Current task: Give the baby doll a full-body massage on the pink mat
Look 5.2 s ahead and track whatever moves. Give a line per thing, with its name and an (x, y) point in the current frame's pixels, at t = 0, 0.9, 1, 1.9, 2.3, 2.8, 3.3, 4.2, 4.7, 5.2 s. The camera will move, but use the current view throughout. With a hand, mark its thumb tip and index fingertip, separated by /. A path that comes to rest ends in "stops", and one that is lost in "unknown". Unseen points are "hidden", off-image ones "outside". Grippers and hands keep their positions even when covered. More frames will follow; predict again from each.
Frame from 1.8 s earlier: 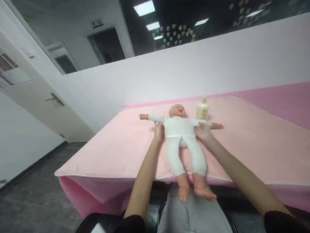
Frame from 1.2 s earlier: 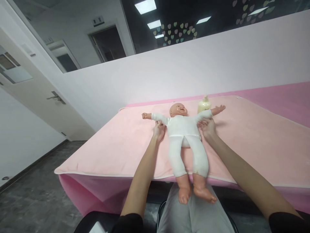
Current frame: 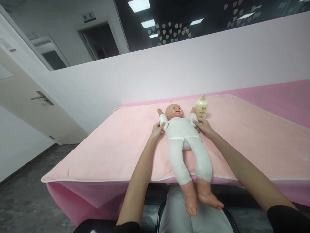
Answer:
left hand: (166, 122)/(166, 125) (163, 131)/(164, 128) (164, 130)/(166, 125) (165, 124)/(165, 126) (165, 129)/(167, 126) (163, 130)/(166, 126) (165, 124)/(166, 124) (165, 122)/(165, 125) (164, 128)/(165, 125) (166, 127)/(166, 124)
right hand: (192, 121)/(193, 124) (199, 127)/(197, 125) (196, 125)/(194, 121) (193, 122)/(192, 122) (196, 127)/(193, 123) (197, 126)/(195, 123) (195, 124)/(192, 122) (192, 123)/(192, 124) (197, 127)/(194, 124) (194, 124)/(193, 124)

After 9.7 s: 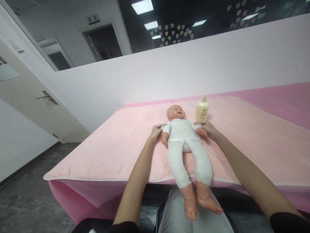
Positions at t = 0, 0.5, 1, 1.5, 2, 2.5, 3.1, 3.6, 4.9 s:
left hand: (165, 130)/(167, 125) (167, 125)/(167, 126) (166, 124)/(166, 127) (165, 130)/(166, 126) (167, 126)/(167, 126) (167, 124)/(167, 128) (167, 130)/(168, 127) (165, 131)/(167, 127) (165, 132)/(167, 128)
right hand: (198, 128)/(194, 125) (193, 125)/(192, 124) (192, 124)/(192, 125) (198, 129)/(195, 126) (192, 125)/(193, 126) (191, 125)/(192, 125) (195, 127)/(195, 125) (197, 129)/(193, 125) (196, 129)/(195, 127)

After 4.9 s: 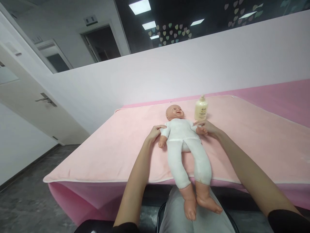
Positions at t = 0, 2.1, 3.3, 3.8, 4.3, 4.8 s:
left hand: (164, 132)/(166, 128) (157, 122)/(156, 121) (167, 129)/(169, 125) (161, 127)/(161, 126) (150, 125)/(149, 128) (166, 129)/(169, 124)
right hand: (195, 129)/(194, 127) (208, 119)/(210, 117) (207, 155)/(203, 148) unknown

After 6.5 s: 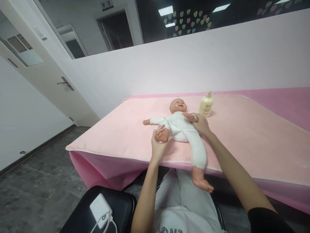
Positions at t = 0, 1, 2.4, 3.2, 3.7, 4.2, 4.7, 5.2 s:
left hand: (172, 137)/(164, 130) (177, 126)/(174, 117) (179, 153)/(181, 143) (180, 136)/(183, 126) (170, 150)/(153, 146) (179, 123)/(172, 120) (168, 152)/(158, 153) (179, 121)/(174, 122)
right hand: (191, 121)/(190, 116) (194, 123)/(189, 113) (201, 114)/(206, 111) (194, 120)/(192, 112) (203, 114)/(208, 112) (191, 119)/(190, 113) (205, 114)/(211, 110) (194, 118)/(194, 112)

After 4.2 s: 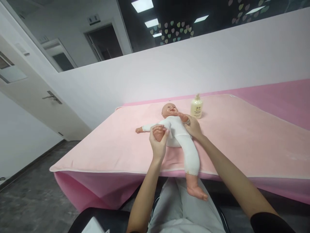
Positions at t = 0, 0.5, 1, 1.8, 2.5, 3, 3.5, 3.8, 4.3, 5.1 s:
left hand: (170, 128)/(163, 126) (160, 162)/(149, 164) (169, 126)/(165, 128) (154, 126)/(152, 133) (173, 167)/(169, 175) (173, 125)/(169, 131) (178, 165)/(175, 172) (175, 127)/(172, 131) (186, 158)/(184, 165) (182, 140)/(176, 144)
right hand: (184, 122)/(182, 116) (196, 116)/(202, 111) (186, 121)/(186, 114) (182, 124)/(179, 118) (196, 117)/(204, 113) (185, 124)/(181, 117) (194, 117)/(199, 114) (187, 126)/(183, 119) (190, 119)/(194, 116) (186, 123)/(185, 117)

